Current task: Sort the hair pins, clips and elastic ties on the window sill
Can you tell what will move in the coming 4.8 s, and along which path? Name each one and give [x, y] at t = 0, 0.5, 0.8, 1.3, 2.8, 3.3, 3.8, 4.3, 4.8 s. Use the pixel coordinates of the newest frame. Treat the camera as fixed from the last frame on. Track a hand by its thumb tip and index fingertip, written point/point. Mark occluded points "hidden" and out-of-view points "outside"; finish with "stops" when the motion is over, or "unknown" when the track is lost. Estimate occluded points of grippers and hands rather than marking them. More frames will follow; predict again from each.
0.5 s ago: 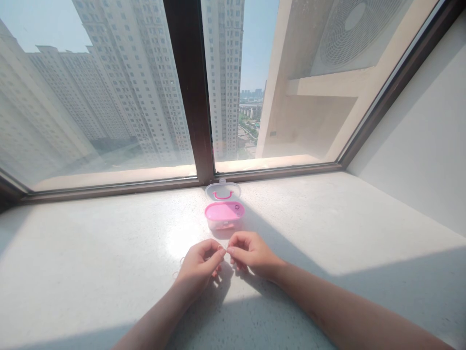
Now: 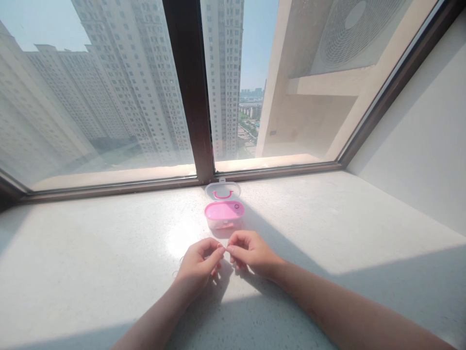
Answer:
small thin metal hair pin: [226, 249] [226, 249] [226, 248] [227, 249] [228, 251] [218, 240] [215, 204] [216, 207] [217, 208]
left hand: [227, 247]/[224, 256] [228, 247]/[225, 255] [227, 246]/[223, 255] [225, 251]/[224, 261] [225, 252]/[223, 258] [213, 243]/[212, 248] [213, 205]/[212, 208] [214, 209]/[215, 210] [214, 208]/[215, 211]

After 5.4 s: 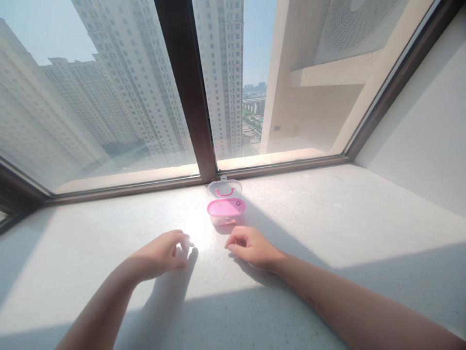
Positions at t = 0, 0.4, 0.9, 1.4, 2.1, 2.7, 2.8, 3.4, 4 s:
small wire hair clip: [187, 256] [186, 257] [203, 246] [227, 247] [228, 250] [230, 244] [230, 241] stops
left hand: [185, 258]/[190, 251] [181, 259]/[183, 262] [201, 249]/[202, 255] [226, 246]/[228, 250] [229, 249]/[225, 250] [227, 248]/[228, 245] [228, 248]/[229, 245] [230, 244]/[230, 243] [230, 240]/[229, 251]
right hand: [232, 248]/[229, 253] [232, 249]/[230, 254] [231, 251]/[229, 255] [231, 251]/[224, 250] [233, 255]/[232, 261] [234, 246]/[234, 252] [233, 242]/[233, 248] [228, 239]/[230, 245] [230, 238]/[232, 243]

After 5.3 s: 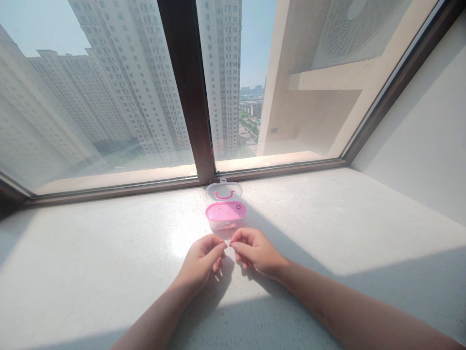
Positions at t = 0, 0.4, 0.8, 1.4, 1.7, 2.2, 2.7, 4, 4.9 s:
right hand: [231, 244]/[233, 248] [231, 243]/[234, 246] [230, 242]/[234, 245] [231, 242]/[234, 246] [230, 243]/[234, 246] [230, 242]/[234, 247] [230, 242]/[234, 246] [229, 246]/[233, 250] [226, 255]/[230, 261]

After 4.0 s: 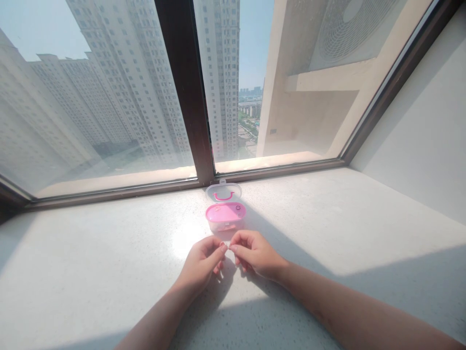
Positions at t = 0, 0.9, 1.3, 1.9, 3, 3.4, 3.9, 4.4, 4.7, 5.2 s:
right hand: [230, 248]/[233, 252] [227, 257]/[231, 262] [228, 245]/[233, 251] stops

